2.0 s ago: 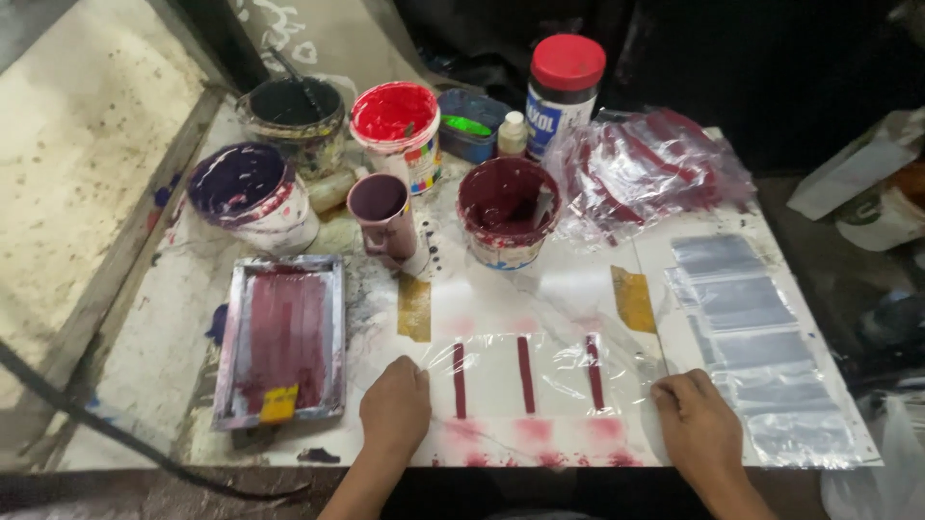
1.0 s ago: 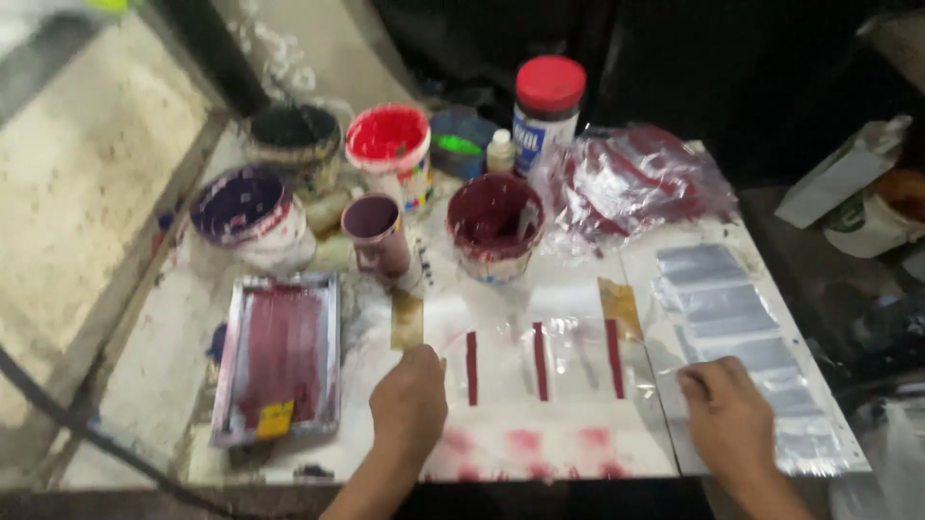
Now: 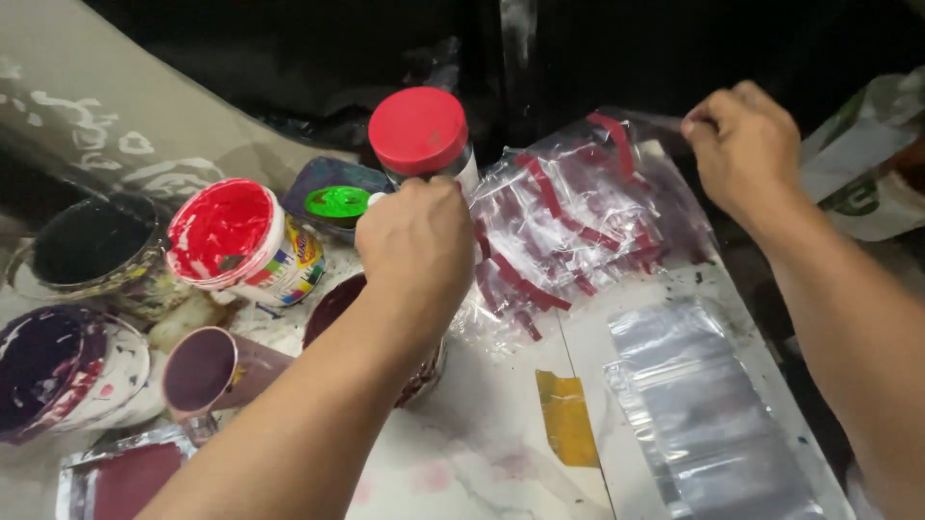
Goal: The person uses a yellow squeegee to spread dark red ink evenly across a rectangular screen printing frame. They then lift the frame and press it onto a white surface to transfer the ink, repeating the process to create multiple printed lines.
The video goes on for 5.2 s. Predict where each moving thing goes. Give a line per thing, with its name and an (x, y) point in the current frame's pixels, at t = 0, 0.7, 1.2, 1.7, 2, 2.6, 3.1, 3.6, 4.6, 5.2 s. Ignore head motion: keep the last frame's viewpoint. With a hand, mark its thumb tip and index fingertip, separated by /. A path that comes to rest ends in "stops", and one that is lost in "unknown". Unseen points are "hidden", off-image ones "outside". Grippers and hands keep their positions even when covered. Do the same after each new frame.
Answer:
clear plastic sheet with red stripes: (567, 214) (554, 234) stops
blank clear plastic sheet: hidden hidden hidden (716, 464) (720, 461) (729, 496) (721, 487) (719, 475) (661, 487) outside
left hand: (438, 232)/(446, 222) (425, 229)/(442, 233) (536, 387)/(544, 365) outside/(693, 457) (702, 501)/(690, 508) (750, 519)/outside (719, 448)/(755, 462) (694, 374)/(686, 360) (541, 418)/(511, 360) outside
right hand: (694, 120)/(692, 125) (684, 136)/(670, 124) (770, 462)/(761, 433) outside outside outside outside/(810, 512) outside outside outside/(636, 516)

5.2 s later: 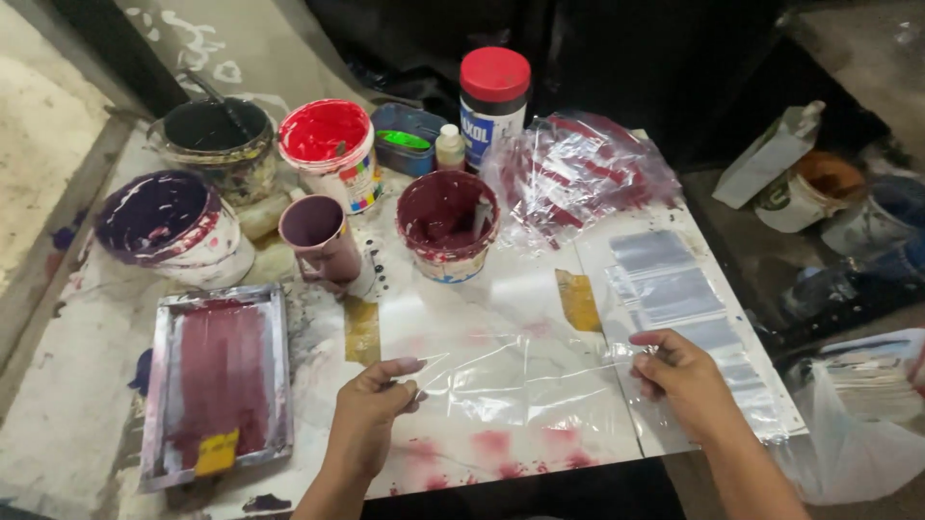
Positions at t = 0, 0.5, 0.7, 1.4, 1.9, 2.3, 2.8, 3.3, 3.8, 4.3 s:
blank clear plastic sheet: (523, 381) (495, 382) (496, 383) (497, 384) (496, 386) (496, 386) (494, 386) (494, 379) (481, 388) (484, 386)
left hand: (412, 383)/(419, 366) (386, 408)/(392, 393) (389, 409)/(392, 397) (464, 439)/(432, 387) (461, 442)/(430, 388) (461, 443)/(431, 388) (462, 442)/(431, 390) (462, 441)/(430, 388) (455, 439)/(423, 385) (435, 434)/(404, 385)
right hand: (638, 359)/(631, 345) (597, 334)/(598, 311) (599, 334)/(600, 312) (575, 414)/(580, 363) (578, 409)/(580, 364) (574, 408)/(582, 364) (574, 403)/(582, 362) (580, 397)/(588, 350) (560, 411)/(553, 359) (562, 409)/(555, 360)

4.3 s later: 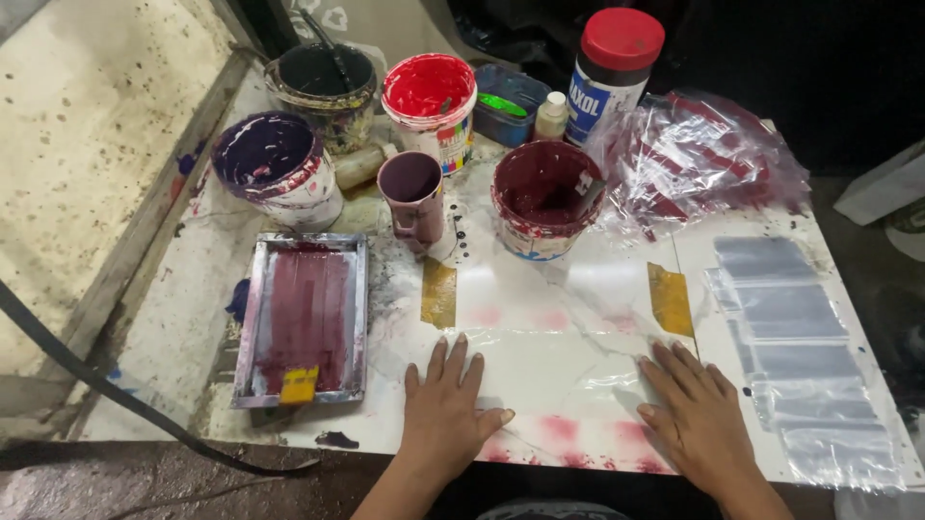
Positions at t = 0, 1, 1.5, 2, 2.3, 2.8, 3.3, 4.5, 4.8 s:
blank clear plastic sheet: (561, 373) (561, 376) (561, 375) (563, 375) (562, 375) (561, 375) (561, 376) (539, 373) (559, 373)
left hand: (506, 410)/(478, 356) (499, 408)/(473, 354) (500, 407)/(473, 354) (499, 407)/(472, 353) (498, 406)/(471, 352) (497, 404)/(472, 351) (497, 404)/(470, 350) (282, 330)/(248, 312) (249, 334)/(222, 321)
right hand: (642, 411)/(642, 360) (660, 394)/(677, 354) (658, 395)/(674, 359) (658, 395)/(677, 361) (659, 396)/(677, 360) (658, 395)/(676, 360) (659, 396)/(677, 361) (571, 387)/(569, 351) (451, 377)/(446, 352)

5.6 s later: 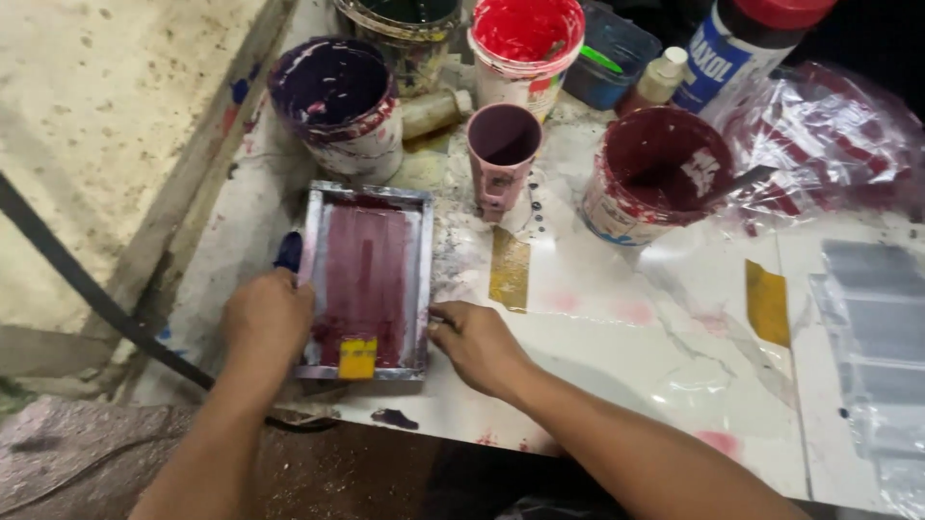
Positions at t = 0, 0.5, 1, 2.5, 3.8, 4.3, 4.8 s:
screen printing frame: (364, 282) (444, 370) (655, 398) (711, 386) stops
yellow squeegee: (357, 357) (449, 464) (662, 493) (723, 479) stops
left hand: (310, 293)/(298, 296) (381, 379)/(366, 396) (597, 395)/(582, 409) (664, 389)/(651, 392) stops
right hand: (431, 327)/(425, 312) (539, 423)/(525, 394) (757, 473)/(736, 439) outside/(816, 487) outside/(809, 486) stops

